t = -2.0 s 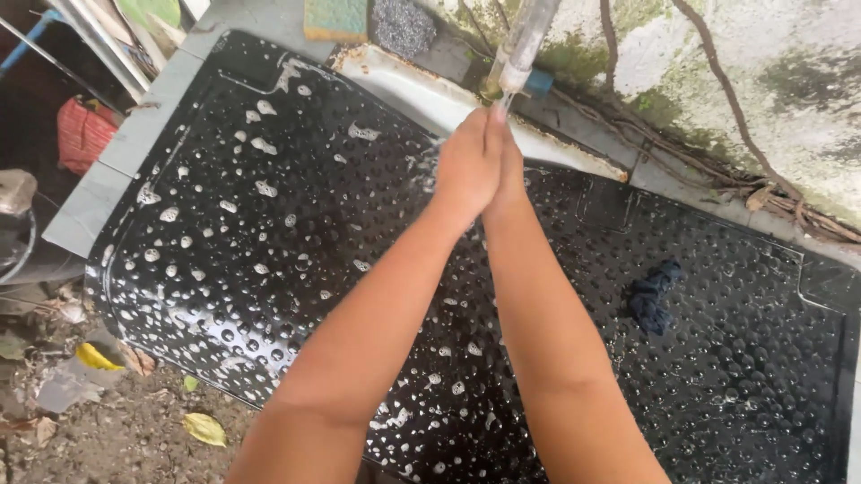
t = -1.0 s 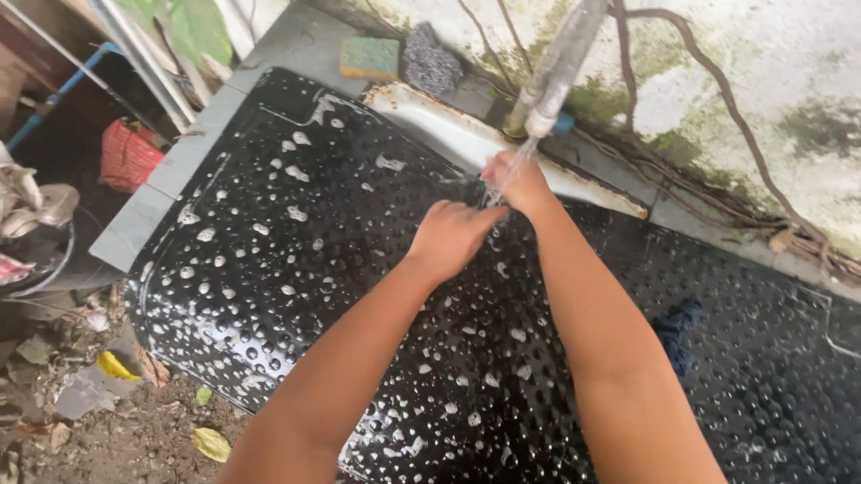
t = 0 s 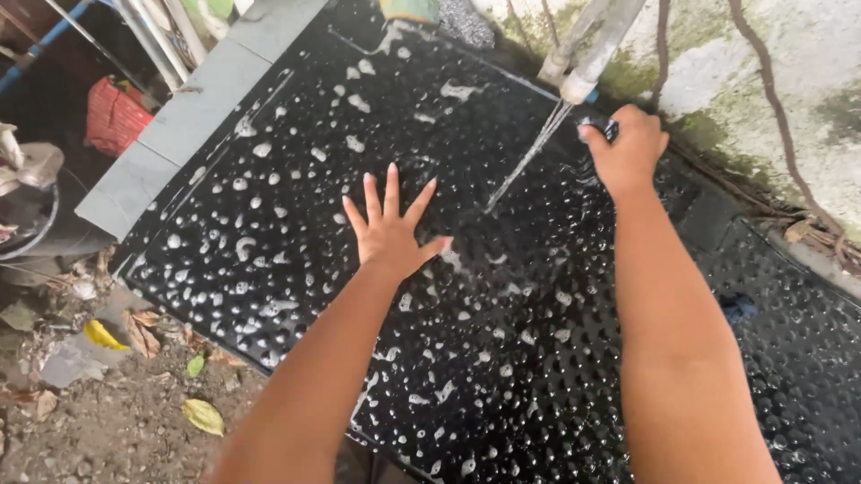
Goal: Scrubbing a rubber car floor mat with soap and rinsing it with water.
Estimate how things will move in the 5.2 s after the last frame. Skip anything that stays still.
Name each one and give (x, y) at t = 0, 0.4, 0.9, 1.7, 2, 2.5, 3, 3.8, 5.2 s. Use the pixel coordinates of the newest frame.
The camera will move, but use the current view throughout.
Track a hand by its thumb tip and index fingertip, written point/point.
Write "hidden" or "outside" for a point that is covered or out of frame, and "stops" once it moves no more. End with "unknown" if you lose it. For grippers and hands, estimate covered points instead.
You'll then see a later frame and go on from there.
black rubber car mat: (531, 276) (527, 284) (513, 293) stops
left hand: (447, 243)/(429, 186) (465, 245)/(442, 187) (485, 234)/(483, 195) (459, 193)/(460, 199) (357, 252)/(356, 226) (243, 326)/(166, 323) (398, 263)/(369, 210) (316, 146)/(301, 109) (407, 189)/(401, 169)
right hand: (579, 136)/(608, 129) (563, 158)/(594, 132) (526, 221)/(542, 181) (446, 239)/(442, 205) (443, 227)/(453, 185) (518, 200)/(573, 179) (528, 233)/(566, 202) (347, 78)/(358, 44) (378, 198)/(390, 167)

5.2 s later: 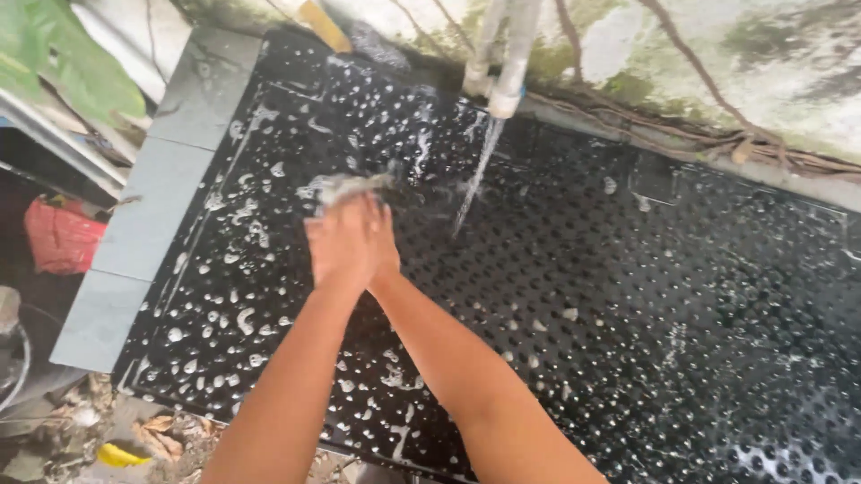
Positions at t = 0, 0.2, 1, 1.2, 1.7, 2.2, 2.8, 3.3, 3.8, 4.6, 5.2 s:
dark blue cloth: hidden hidden hidden hidden hidden (484, 224) (638, 202) (628, 167) (754, 192) (758, 212) (796, 203)
left hand: (382, 221)/(370, 203) (334, 241)/(316, 207) (334, 246)/(315, 206) (335, 244)/(315, 205) (335, 248)/(315, 208) (331, 246)/(312, 207) (430, 184)/(441, 176) (436, 144)/(457, 140) (602, 172)/(599, 164) (641, 274)/(621, 230) (639, 274)/(623, 230)
right hand: (356, 236)/(358, 203) (362, 217)/(337, 205) (518, 188)/(517, 179) (567, 162)/(572, 158) (517, 175)/(522, 161) (492, 216)/(498, 201) (642, 213)/(648, 211) (625, 167)/(629, 162) (747, 200)/(752, 198) (784, 210)/(785, 208) (802, 215)/(818, 207)

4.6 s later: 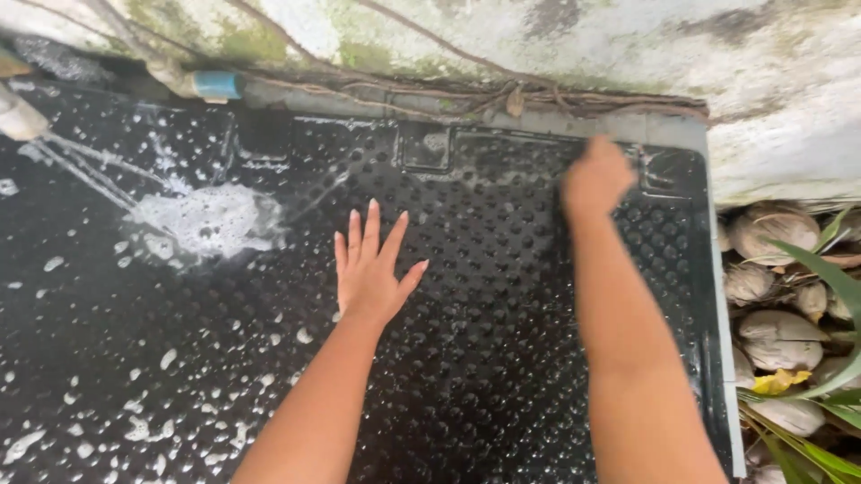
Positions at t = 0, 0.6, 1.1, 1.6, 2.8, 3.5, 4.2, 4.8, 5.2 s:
black rubber car mat: (296, 302) (296, 302) (296, 302) (296, 302) (296, 302) (320, 311) (296, 307) (276, 287) (286, 282)
dark blue cloth: (581, 161) (627, 143) hidden hidden (234, 414) (181, 372) (136, 336) (133, 276) (131, 239)
left hand: (426, 259)/(405, 213) (424, 259)/(405, 212) (422, 255)/(404, 210) (229, 314)/(214, 280) (121, 456)/(69, 421) (42, 463)/(61, 455) (0, 481)/(7, 475) outside outside
right hand: (602, 155)/(604, 152) (634, 155)/(645, 144) (502, 216)/(511, 201) (554, 280)/(568, 260) (256, 425)/(249, 428) (218, 374)/(221, 378) (162, 345)/(160, 343) (265, 205)/(279, 177) (168, 245)/(149, 235)

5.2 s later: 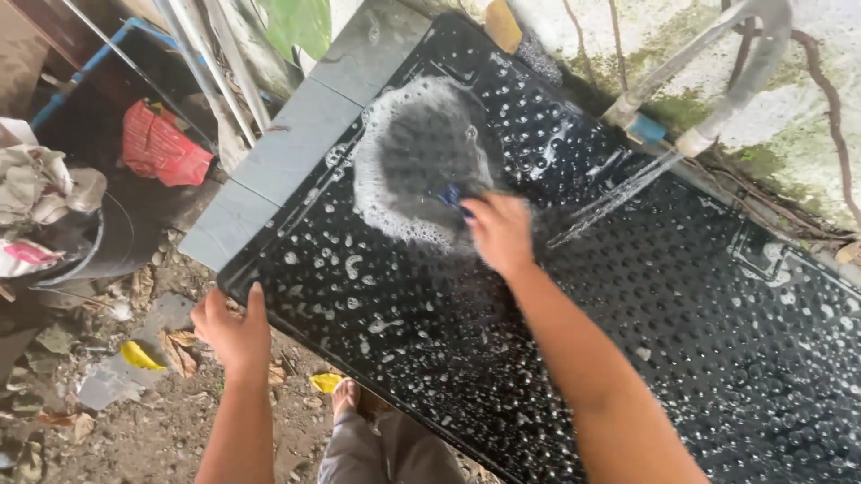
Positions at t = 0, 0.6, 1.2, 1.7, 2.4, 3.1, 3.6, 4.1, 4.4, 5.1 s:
black rubber car mat: (599, 302) (583, 295) (584, 301) (583, 310) (558, 277) (594, 327) (587, 307) (580, 310) (584, 309) (587, 315)
dark blue cloth: (455, 199) (442, 159) (367, 189) (296, 217) (445, 38) (466, 256) (501, 227) (536, 196) (560, 176) hidden
left hand: (260, 295)/(231, 293) (262, 282)/(238, 276) (264, 275)/(237, 266) (287, 262)/(277, 240) (293, 249)/(300, 226) (282, 243)/(296, 224) (278, 247)/(290, 228) (274, 250)/(286, 232) (275, 252)/(289, 235) (276, 242)/(291, 225)
right hand: (478, 217)/(472, 203) (436, 170)/(446, 164) (310, 209)/(310, 202) (303, 211)/(304, 207) (453, 66)/(447, 46) (468, 252)/(479, 245) (534, 195)/(551, 185) (564, 113)/(562, 103) (584, 175)/(590, 164) (425, 224)/(438, 198)

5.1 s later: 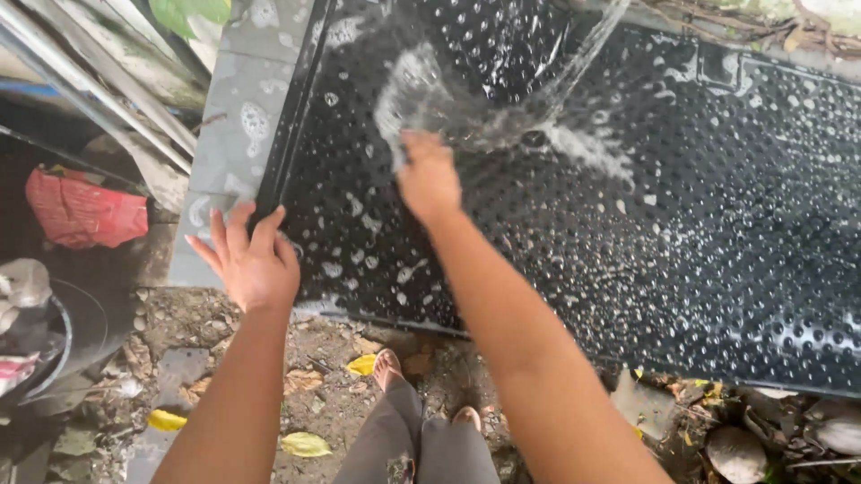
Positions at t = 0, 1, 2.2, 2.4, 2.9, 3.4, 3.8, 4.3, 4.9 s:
black rubber car mat: (605, 181) (599, 203) (599, 203) (599, 203) (607, 211) (598, 210) (608, 207) (631, 210) (648, 212)
dark blue cloth: hidden (462, 299) hidden hidden hidden (556, 281) (623, 316) (619, 330) (844, 355)
left hand: (274, 238)/(282, 214) (371, 299)/(314, 312) (264, 334)/(311, 301) (239, 320)/(278, 287) (294, 288)/(296, 297) (472, 319)/(470, 337) (456, 300)/(479, 315) (613, 337)/(620, 346) (650, 339)/(662, 343)
right hand: (410, 167)/(412, 136) (487, 302)/(489, 270) (302, 307)/(269, 290) (251, 292)/(221, 266) (503, 309)/(496, 282) (578, 295)/(580, 272) (638, 332)/(646, 299) (635, 330)/(644, 303) (819, 363)/outside

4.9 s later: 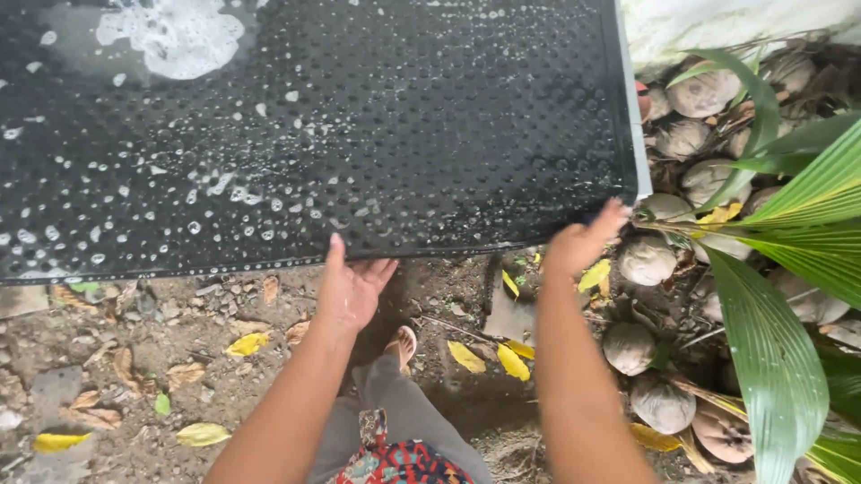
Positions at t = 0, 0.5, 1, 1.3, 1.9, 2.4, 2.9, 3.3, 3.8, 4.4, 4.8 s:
dark blue cloth: (592, 215) (545, 220) (609, 210) (591, 126) (623, 201) (499, 3) outside (566, 2) (477, 170) (401, 200) (462, 105)
left hand: (343, 237)/(370, 240) (425, 239)/(445, 252) (381, 180)/(364, 156) (345, 182)/(310, 140) (343, 185)/(307, 142) (345, 198)/(308, 146) (349, 193)/(310, 150) (348, 199)/(311, 147) (341, 185)/(306, 141) (316, 184)/(297, 146) (175, 166)/(146, 136)
right hand: (578, 229)/(601, 197) (553, 223)/(565, 207) (617, 214)/(633, 196) (622, 91)/(619, 88) (638, 195)/(640, 188) (503, 5)/outside outside (573, 9)/outside (488, 182)/(489, 174) (414, 207)/(408, 181) (478, 106)/(480, 80)

